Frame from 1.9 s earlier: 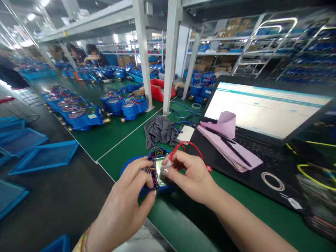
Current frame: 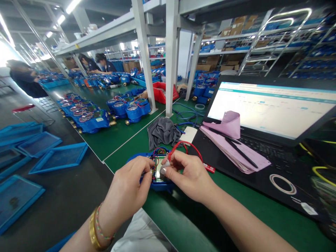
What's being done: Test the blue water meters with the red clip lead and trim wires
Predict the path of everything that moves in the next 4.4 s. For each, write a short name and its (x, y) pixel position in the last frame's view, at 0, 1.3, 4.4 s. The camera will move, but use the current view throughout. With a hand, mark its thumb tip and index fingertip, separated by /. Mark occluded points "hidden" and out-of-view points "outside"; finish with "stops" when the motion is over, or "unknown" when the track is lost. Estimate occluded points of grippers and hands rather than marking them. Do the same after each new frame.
red clip lead: (178, 145) (178, 147) (170, 149)
left hand: (149, 171)/(151, 178) (149, 183)/(143, 187) (148, 177)/(141, 184)
right hand: (165, 170)/(166, 170) (165, 171)/(163, 171) (161, 169)/(158, 172)

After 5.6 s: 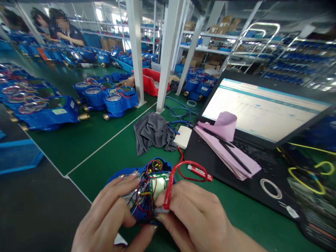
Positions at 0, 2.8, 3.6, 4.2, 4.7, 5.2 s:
blue water meter with open circuit board: (147, 190) hidden (150, 198) (153, 196) (155, 185) (155, 184)
red clip lead: (174, 170) (163, 132) (169, 151) stops
blue-handled cutting pliers: hidden hidden hidden outside (312, 197) (197, 197)
right hand: (163, 211)/(159, 212) (159, 138)/(163, 146) (179, 112)/(179, 116) (322, 171)/(320, 176) outside/(290, 243) (202, 201)/(193, 184)

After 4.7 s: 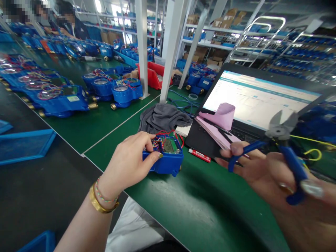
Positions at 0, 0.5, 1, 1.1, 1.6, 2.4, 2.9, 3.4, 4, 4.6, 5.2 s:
blue water meter with open circuit board: (162, 154) (162, 153) (161, 154) (161, 154) (161, 154) (161, 155) (161, 154) (162, 154) (158, 161) stops
blue-handled cutting pliers: (279, 146) (196, 161) (189, 158) (189, 158) (189, 158) (188, 159) (192, 153) (194, 164) (197, 180) (189, 179) (188, 179)
left hand: (156, 151)/(150, 154) (155, 152)/(150, 155) (155, 152)/(151, 154) (155, 152)/(151, 154) (156, 151)/(151, 154) (156, 152)/(151, 155) (155, 152)/(150, 155) (155, 154)/(149, 158) (151, 166)/(145, 172) (151, 166)/(145, 174) (151, 168)/(145, 175)
right hand: (296, 180)/(264, 184) (200, 164)/(193, 152) (194, 162)/(188, 151) (194, 162)/(188, 151) (193, 161)/(188, 151) (198, 159)/(192, 155) (200, 159)/(192, 159) unknown

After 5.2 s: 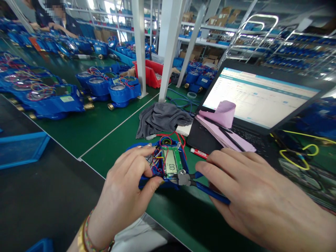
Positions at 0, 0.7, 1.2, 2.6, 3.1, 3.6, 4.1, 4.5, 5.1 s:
blue water meter with open circuit board: (160, 164) (160, 163) (160, 163) (160, 164) (164, 168) (165, 184) (167, 187) (165, 173) (166, 160)
blue-handled cutting pliers: (195, 182) (195, 182) (196, 183) (214, 180) (225, 205) (233, 225) (231, 228) (221, 207) (202, 164)
left hand: (155, 172)/(149, 180) (155, 171)/(149, 179) (155, 171)/(149, 181) (154, 171)/(149, 180) (158, 180)/(160, 168) (166, 203)/(172, 195) (171, 202)/(175, 199) (164, 191)/(170, 178) (161, 161)/(167, 150)
right hand: (216, 183)/(198, 172) (217, 181)/(202, 177) (222, 184)/(204, 181) (225, 191)/(213, 190) unknown

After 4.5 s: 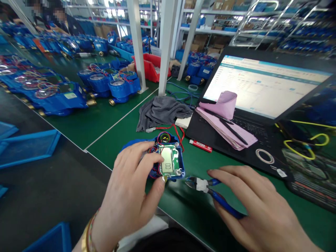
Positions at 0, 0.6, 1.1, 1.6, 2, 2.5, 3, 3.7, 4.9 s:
blue water meter with open circuit board: (159, 159) (161, 148) (162, 145) stops
blue-handled cutting pliers: (211, 189) (195, 152) (191, 144) stops
left hand: (157, 174)/(163, 164) (156, 149)/(162, 139) stops
right hand: (222, 193)/(212, 177) (205, 156)/(195, 146) (201, 147)/(191, 138) (200, 146)/(190, 140) (199, 145)/(192, 141) (202, 148)/(193, 142) (202, 149)/(193, 143) (202, 147)/(195, 144) (202, 145)/(195, 143)

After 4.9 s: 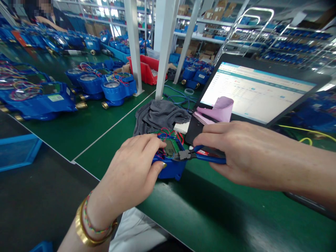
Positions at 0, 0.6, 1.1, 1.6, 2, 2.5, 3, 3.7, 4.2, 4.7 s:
blue-handled cutting pliers: (195, 155) (196, 157) (197, 160) (196, 160) (195, 160) (195, 161) (204, 195) (195, 166) (194, 165) (193, 164)
right hand: (209, 157)/(201, 154) (206, 160)/(198, 154) (210, 165)/(201, 158) (206, 165)/(202, 159) (207, 166)/(201, 160) (207, 167)/(201, 160) (220, 194)/(203, 182) (210, 173)/(197, 163) (206, 171)/(197, 162) (203, 168)/(196, 162)

